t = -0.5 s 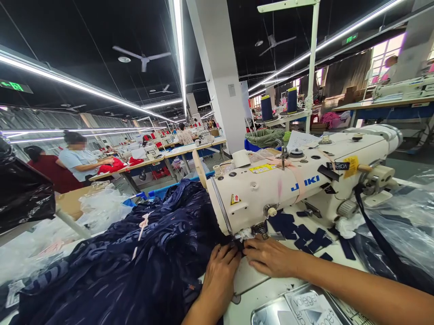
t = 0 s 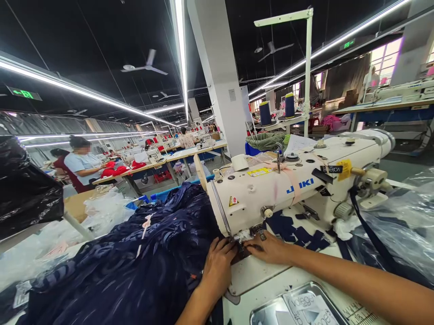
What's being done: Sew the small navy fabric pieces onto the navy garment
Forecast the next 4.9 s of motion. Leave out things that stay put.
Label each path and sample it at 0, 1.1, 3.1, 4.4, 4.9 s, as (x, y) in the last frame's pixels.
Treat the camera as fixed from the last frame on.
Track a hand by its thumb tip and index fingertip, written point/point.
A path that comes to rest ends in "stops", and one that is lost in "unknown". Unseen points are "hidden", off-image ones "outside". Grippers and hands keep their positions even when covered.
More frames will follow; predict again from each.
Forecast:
navy patterned garment with straps: (163, 282) (165, 285) (173, 270) (164, 303) (166, 299)
small navy fabric piece: hidden hidden (273, 222) (243, 250) (243, 250)
left hand: (223, 262)/(241, 250) (226, 256)/(232, 243) (237, 283)/(243, 294) (240, 303)/(253, 283) (238, 299)/(253, 287)
right hand: (249, 247)/(242, 246) (248, 245)/(242, 247) (278, 234)/(280, 237) (249, 255)/(248, 260) (250, 255)/(251, 262)

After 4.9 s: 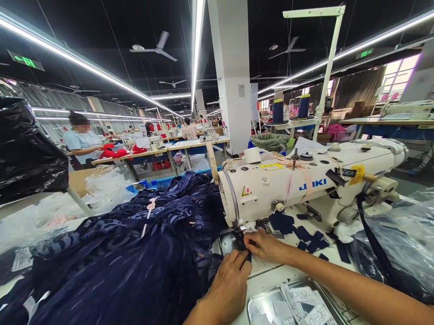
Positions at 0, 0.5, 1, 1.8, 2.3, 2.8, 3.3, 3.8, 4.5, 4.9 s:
navy patterned garment with straps: (166, 278) (170, 274) (167, 269) (171, 269) (166, 265) (166, 268) (163, 267) (166, 264) (163, 262) (162, 260)
left hand: (236, 285)/(251, 275) (238, 284)/(253, 270) (243, 273)/(253, 255) (245, 258)/(252, 248) (226, 259)/(243, 251) (231, 252)/(246, 246) (229, 259)/(244, 249) (229, 258)/(244, 248) (224, 248)/(242, 241) (224, 248)/(228, 243)
right hand: (250, 246)/(250, 253) (255, 255)/(247, 256) (257, 244)/(244, 243) (256, 239)/(243, 240) (252, 250)/(245, 248) (254, 248)/(245, 249) (252, 250)/(246, 252) (251, 250)/(245, 250) (249, 240)/(243, 239) (246, 232)/(243, 233)

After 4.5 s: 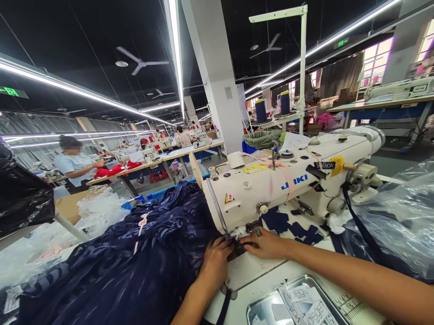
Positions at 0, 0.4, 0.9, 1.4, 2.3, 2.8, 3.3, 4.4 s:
navy patterned garment with straps: (159, 282) (158, 280) (159, 279) (162, 279) (149, 312) outside (162, 275) (158, 289)
left hand: (221, 257)/(238, 247) (221, 258)/(225, 251) (223, 253)/(229, 240) (223, 251)/(229, 239) (225, 280)/(227, 275) outside (241, 284)/(237, 302) (234, 293)/(250, 272)
right hand: (246, 245)/(240, 245) (243, 237)/(240, 238) (244, 242)/(245, 245) (246, 243)/(241, 243) (244, 241)/(243, 242) (244, 282)/(238, 277) outside (257, 255)/(260, 261)

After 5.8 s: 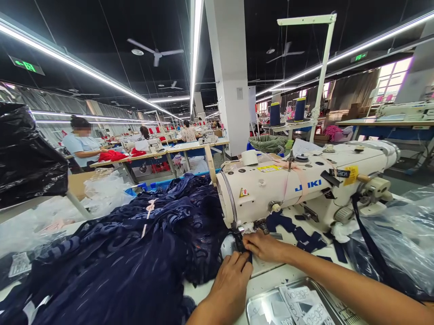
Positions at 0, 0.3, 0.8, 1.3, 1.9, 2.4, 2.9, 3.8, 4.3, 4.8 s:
navy patterned garment with straps: (157, 275) (158, 276) (157, 272) (158, 273) (160, 270) (160, 268) (162, 265) (163, 263) (162, 266) (160, 268)
left hand: (237, 286)/(250, 276) (236, 283)/(252, 274) (245, 270)/(250, 258) (243, 264)/(249, 254) (241, 259)/(249, 250) (234, 263)/(248, 258) (235, 268)/(251, 262) (229, 265)/(245, 252) (237, 267)/(249, 266) (241, 278)/(253, 264)
right hand: (247, 245)/(249, 253) (252, 254)/(250, 261) (253, 244)/(243, 247) (255, 243)/(242, 244) (254, 239)/(241, 241) (255, 244)/(248, 243) (255, 245)/(249, 244) (251, 253)/(244, 251) (256, 247)/(250, 251) (252, 244)/(245, 247)

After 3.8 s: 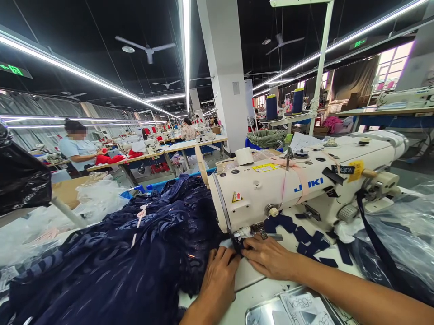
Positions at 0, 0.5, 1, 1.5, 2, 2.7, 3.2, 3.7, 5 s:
navy patterned garment with straps: (155, 275) (153, 279) (152, 280) (151, 286) (151, 286) (152, 286) (153, 280) (152, 279) (151, 273)
left hand: (227, 272)/(243, 258) (234, 276)/(247, 273) (239, 285)/(252, 270) (240, 285)/(253, 270) (240, 284)/(252, 271) (239, 278)/(249, 263) (236, 274)/(248, 256) (229, 258)/(240, 252) (226, 269)/(239, 256)
right hand: (250, 258)/(243, 256) (254, 251)/(248, 256) (251, 248)/(244, 251) (251, 247)/(243, 252) (250, 249)/(241, 252) (249, 246)/(240, 248) (248, 243)/(241, 246) (249, 254)/(242, 255) (248, 254)/(246, 258)

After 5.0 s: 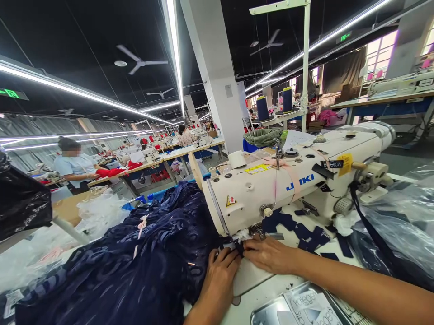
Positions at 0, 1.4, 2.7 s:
left hand: (231, 273)/(242, 259) (224, 258)/(230, 244) (225, 249)/(233, 237)
right hand: (251, 256)/(249, 260) (246, 241)/(242, 245) (247, 240)/(241, 243)

